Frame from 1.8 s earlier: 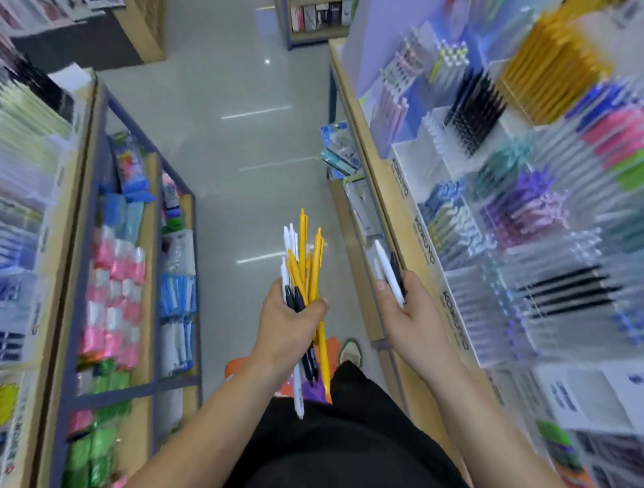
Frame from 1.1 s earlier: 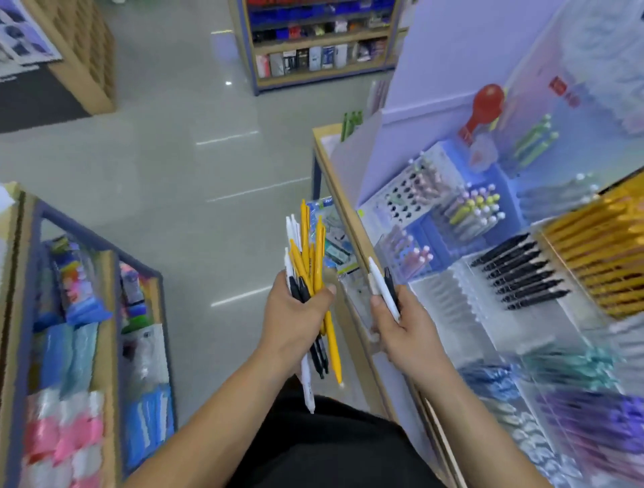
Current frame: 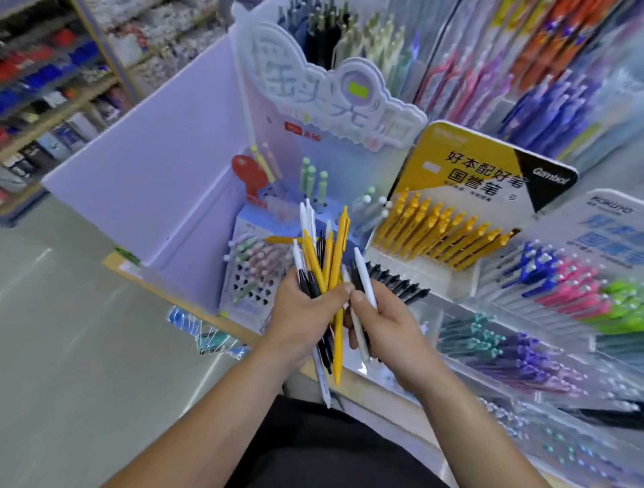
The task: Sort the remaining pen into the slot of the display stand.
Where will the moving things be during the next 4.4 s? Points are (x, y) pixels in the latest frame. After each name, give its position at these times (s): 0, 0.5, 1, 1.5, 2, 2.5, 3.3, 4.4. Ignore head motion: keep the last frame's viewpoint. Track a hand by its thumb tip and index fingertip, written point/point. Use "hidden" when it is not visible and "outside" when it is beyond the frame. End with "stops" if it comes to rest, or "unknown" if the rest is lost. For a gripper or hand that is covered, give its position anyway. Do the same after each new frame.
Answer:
bunch of yellow, white and black pens: (321, 284) (314, 278) (344, 293) (361, 310) (346, 316) (317, 319) (339, 327) (334, 329)
white pen: (366, 282) (368, 283) (388, 296) (407, 321) (391, 326) (411, 350) (425, 365) (399, 349)
black pen: hidden hidden hidden (406, 376) (393, 381) (355, 351) (378, 366) (373, 364)
white pen: (355, 317) (340, 308) (380, 341) (394, 363) (382, 369) (346, 356) (368, 374) (365, 372)
left hand: (346, 283)/(337, 276) (340, 282)/(333, 270) (372, 295)/(362, 292) (393, 322)/(379, 309) (376, 321)/(363, 308) (343, 321)/(328, 309) (366, 337)/(350, 320) (363, 335)/(346, 316)
right hand: (353, 287)/(343, 300) (353, 288)/(346, 300) (379, 304)/(382, 321) (394, 329)/(384, 342) (376, 336)/(367, 325) (416, 360)/(403, 355) (423, 362)/(415, 356) (408, 352)/(403, 348)

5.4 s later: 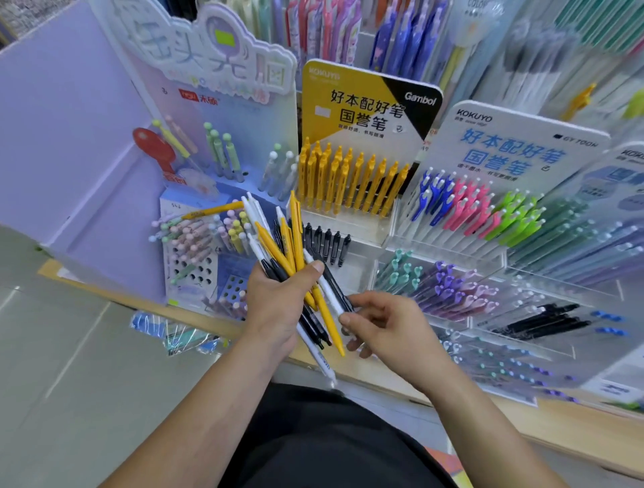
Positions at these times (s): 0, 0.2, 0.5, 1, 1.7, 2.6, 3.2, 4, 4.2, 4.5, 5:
bunch of yellow, white and black pens: (289, 270) (294, 261) (287, 252) (283, 249) (286, 245) (285, 246) (266, 272) (261, 279) (263, 276) (270, 275) (269, 275)
black pen: (336, 289) (353, 277) (395, 255) (366, 250) (355, 249) stops
white pen: (329, 295) (338, 291) (329, 286) (324, 284) (327, 281) (334, 260) (368, 307) (343, 305) (347, 307) hidden hidden
yellow pen: hidden hidden hidden hidden hidden (323, 295) (302, 326) (299, 329) (299, 328) (310, 330) (327, 309)
left hand: (320, 264)/(300, 256) (328, 245)/(290, 242) (324, 237)/(283, 236) (315, 248)/(294, 235) (317, 239)/(290, 229) (319, 241)/(299, 235) (297, 272)/(281, 266) (292, 275)/(279, 274) (292, 275)/(280, 273) (302, 273)/(288, 273) (299, 273)/(285, 275)
right hand: (344, 316)/(346, 304) (369, 297)/(363, 292) (391, 253)/(394, 245) (363, 246)/(362, 237) (360, 241)/(363, 241) (352, 270)/(351, 271) (368, 308)/(373, 308) (343, 300)/(355, 295) (351, 310)/(357, 291) (307, 306)/(319, 305) (335, 318)/(328, 319)

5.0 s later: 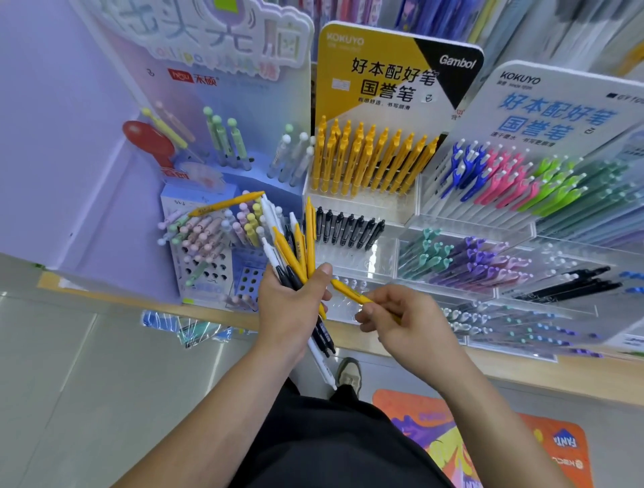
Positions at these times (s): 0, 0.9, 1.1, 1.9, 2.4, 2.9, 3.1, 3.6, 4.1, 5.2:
bunch of yellow, white and black pens: (294, 270) (296, 199) (295, 198) (307, 198) (315, 207) (312, 209) (322, 206) (319, 208) (316, 206) (329, 208)
yellow pen: (360, 299) (398, 153) (386, 154) (377, 157) (378, 159) hidden hidden hidden hidden hidden
yellow pen: hidden hidden hidden (331, 164) (339, 171) (433, 150) (433, 141) (395, 158) (389, 161) hidden
yellow pen: hidden hidden hidden hidden hidden (327, 188) (337, 187) (334, 185) (332, 185) (434, 143)
left hand: (326, 264)/(310, 267) (328, 191)/(307, 187) (329, 191)/(310, 190) (341, 204)/(328, 210) (349, 209)/(336, 217) (342, 207)/(334, 216) (351, 209)/(339, 215) (352, 208)/(341, 217) (348, 208)/(339, 216) (360, 208)/(347, 220)
right hand: (370, 307)/(363, 310) (393, 163)/(412, 113) (382, 167)/(383, 120) (395, 152)/(381, 127) (388, 142)/(386, 131) (457, 113)/(457, 103) (441, 122)/(460, 89) (396, 152)/(400, 134) (399, 142)/(392, 142) (447, 109)/(463, 122)

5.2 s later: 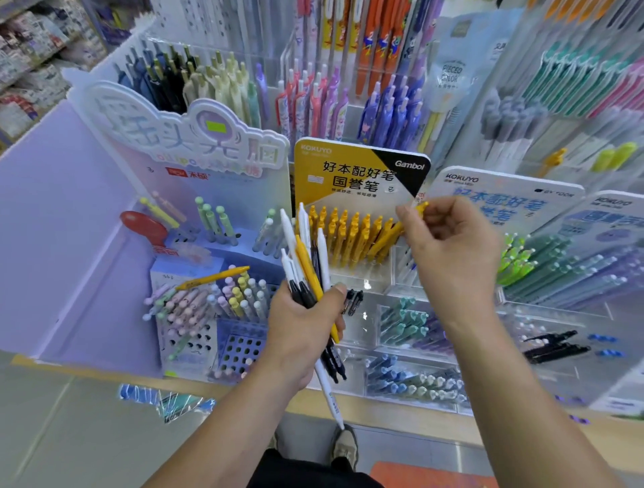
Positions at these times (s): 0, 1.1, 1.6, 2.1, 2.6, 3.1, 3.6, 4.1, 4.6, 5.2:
bunch of yellow, white and black pens: (309, 284) (305, 279) (306, 290) (294, 328) (244, 362) (231, 369) (222, 378) (232, 369) (266, 378) (310, 373)
yellow pen: (396, 230) (375, 244) (379, 244) (392, 245) hidden hidden hidden hidden hidden hidden
white pen: (323, 260) (321, 256) (324, 267) (388, 304) (317, 388) (304, 361) (293, 358) (283, 350) hidden hidden
yellow pen: (312, 277) (307, 272) (309, 287) (301, 318) (251, 350) (237, 358) (230, 367) (237, 356) (270, 364) (315, 363)
left hand: (337, 284)/(327, 294) (333, 282)/(328, 295) (337, 299)/(330, 307) (324, 328)/(325, 332) (274, 359)/(270, 364) (256, 372)/(253, 374) (249, 384)/(244, 383) (258, 368)/(252, 367) (290, 381)/(284, 378) (334, 381)/(330, 376)
right hand: (404, 204)/(418, 214) (386, 225)/(387, 227) (380, 238)/(387, 229) (392, 282)/(382, 293) (315, 382)/(313, 375) (290, 360)/(302, 355) (281, 354)/(299, 357) (270, 348)/(291, 370) (354, 370)/(363, 357) (365, 350)/(365, 346)

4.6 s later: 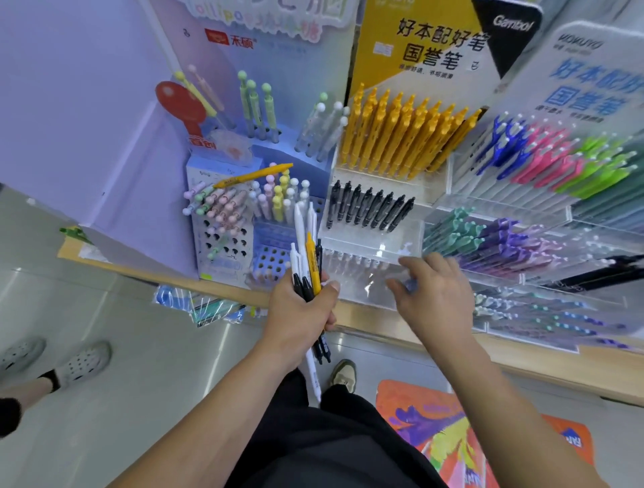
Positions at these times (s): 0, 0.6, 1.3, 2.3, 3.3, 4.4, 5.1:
bunch of yellow, white and black pens: (308, 279) (353, 277) (349, 256) (353, 233) (359, 229) (379, 192) (374, 188)
black pen: hidden (364, 267) (401, 260) (429, 215) (411, 216) stops
yellow pen: (313, 267) (356, 268) (352, 246) (364, 226) (371, 224) (467, 135) (448, 141)
white pen: hidden hidden hidden hidden (384, 174) (406, 147) (402, 149)
left hand: (332, 283)/(326, 281) (378, 287)/(373, 282) (378, 259)/(376, 267) (383, 239)/(369, 247) (387, 242)/(372, 249) (405, 182)/(393, 210) (399, 181)/(386, 208)
right hand: (394, 282)/(405, 270) (407, 264)/(407, 261) (435, 230)/(424, 250) (446, 203)/(448, 189) (424, 209)/(422, 199) (477, 123)/(479, 119) (463, 127)/(466, 114)

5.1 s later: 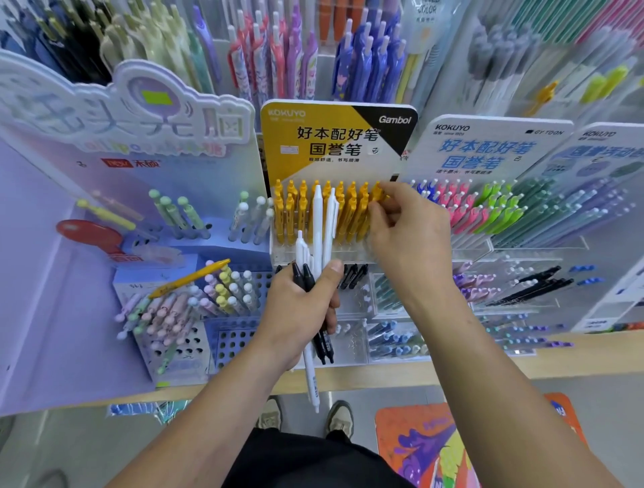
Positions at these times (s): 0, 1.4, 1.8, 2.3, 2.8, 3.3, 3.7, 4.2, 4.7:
bunch of yellow, white and black pens: (314, 269) (275, 330) (240, 340) (217, 347) (205, 334) (201, 322) (218, 316) (255, 356) (259, 374)
white pen: (330, 226) (373, 332) (328, 354) (306, 337) (298, 347) hidden hidden hidden hidden
white pen: hidden (296, 431) (270, 432) (254, 444) (254, 422) (269, 404) (342, 366) (329, 344) (310, 344)
left hand: (335, 260)/(330, 282) (298, 311)/(297, 325) (263, 318)/(263, 345) (239, 327)/(241, 355) (222, 313)/(226, 335) (221, 299)/(226, 319) (235, 296)/(239, 317) (277, 337)/(276, 369) (276, 360)/(280, 377)
right hand: (378, 202)/(378, 189) (379, 329)/(385, 320) (335, 355)/(335, 342) (307, 340)/(303, 331) (298, 349)/(299, 342) (265, 385)/(282, 368) (354, 381)/(351, 373) (318, 338)/(323, 344) (299, 341)/(307, 354)

